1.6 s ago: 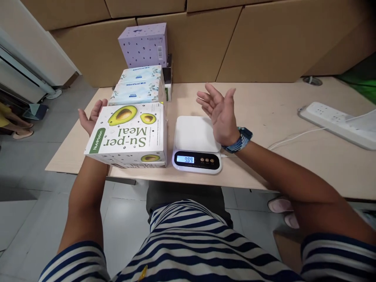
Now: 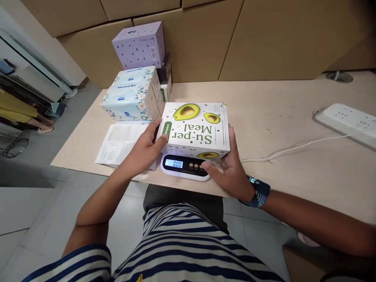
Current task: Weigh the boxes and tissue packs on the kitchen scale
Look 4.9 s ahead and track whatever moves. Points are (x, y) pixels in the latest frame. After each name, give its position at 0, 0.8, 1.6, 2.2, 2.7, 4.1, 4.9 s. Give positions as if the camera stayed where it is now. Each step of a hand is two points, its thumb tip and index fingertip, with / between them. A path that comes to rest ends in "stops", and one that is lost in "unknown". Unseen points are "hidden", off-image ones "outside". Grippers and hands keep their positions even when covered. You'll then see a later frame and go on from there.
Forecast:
white Super Meal avocado box: (195, 129) (194, 127) (194, 127) (194, 127) (195, 126) (240, 101) (237, 83)
left hand: (169, 134)/(164, 118) (140, 154)/(155, 138) (162, 134)/(166, 115) (147, 121)/(164, 115) (159, 114)/(177, 114) (132, 150)/(143, 131) (110, 152)/(115, 141)
right hand: (200, 164)/(230, 124) (210, 160)/(251, 121) (219, 154)/(238, 117) (233, 149)/(234, 119) (234, 148)/(225, 119) (222, 119)/(222, 99) (227, 98)/(229, 78)

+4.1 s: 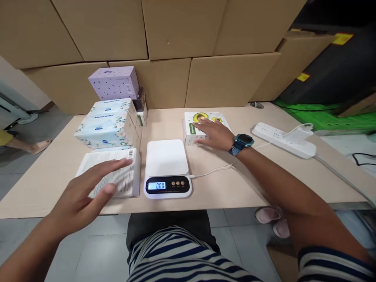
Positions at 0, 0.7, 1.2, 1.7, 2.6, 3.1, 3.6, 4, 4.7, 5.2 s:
white Super Meal avocado box: (204, 125) (201, 112) (200, 112) (204, 111) stops
white Super Meal box with brown lettering: (110, 172) (110, 172) (110, 172) (112, 176) (145, 171) (166, 148) (171, 150) (168, 152) stops
left hand: (116, 180)/(126, 160) (88, 185)/(94, 172) stops
right hand: (195, 140)/(192, 124) (195, 122)/(194, 108) (193, 121)/(193, 107) (194, 120)/(196, 109) (188, 159)/(182, 167) unknown

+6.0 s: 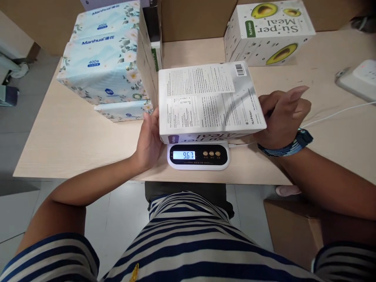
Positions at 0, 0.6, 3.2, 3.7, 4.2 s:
white Super Meal box with brown lettering: (209, 102) (209, 102) outside outside outside
left hand: (147, 102)/(181, 101) (150, 101)/(180, 100) outside outside outside
right hand: (323, 93)/(264, 125) (308, 83)/(256, 97) outside outside (277, 1)/outside

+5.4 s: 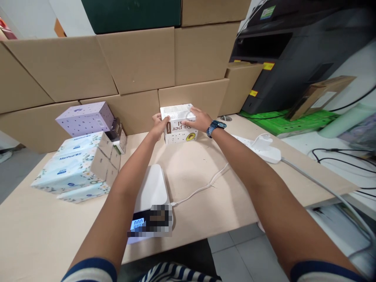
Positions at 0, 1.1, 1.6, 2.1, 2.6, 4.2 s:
white Super Meal box with brown lettering: (179, 118) (179, 118) (184, 124) stops
blue floral Manhua tissue pack: hidden hidden hidden (68, 188) (138, 184) (149, 183)
left hand: (168, 116)/(162, 114) (168, 116)/(162, 114) (182, 117)/(177, 104) (8, 190)/(38, 184) (88, 193)/(103, 171) (108, 208)/(133, 180)

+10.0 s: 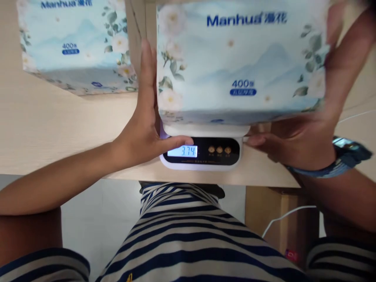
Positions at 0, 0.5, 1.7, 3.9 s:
blue floral Manhua tissue pack: (241, 61) (298, 62) outside hidden
blue floral Manhua tissue pack: (78, 45) (78, 45) (78, 45) (221, 73)

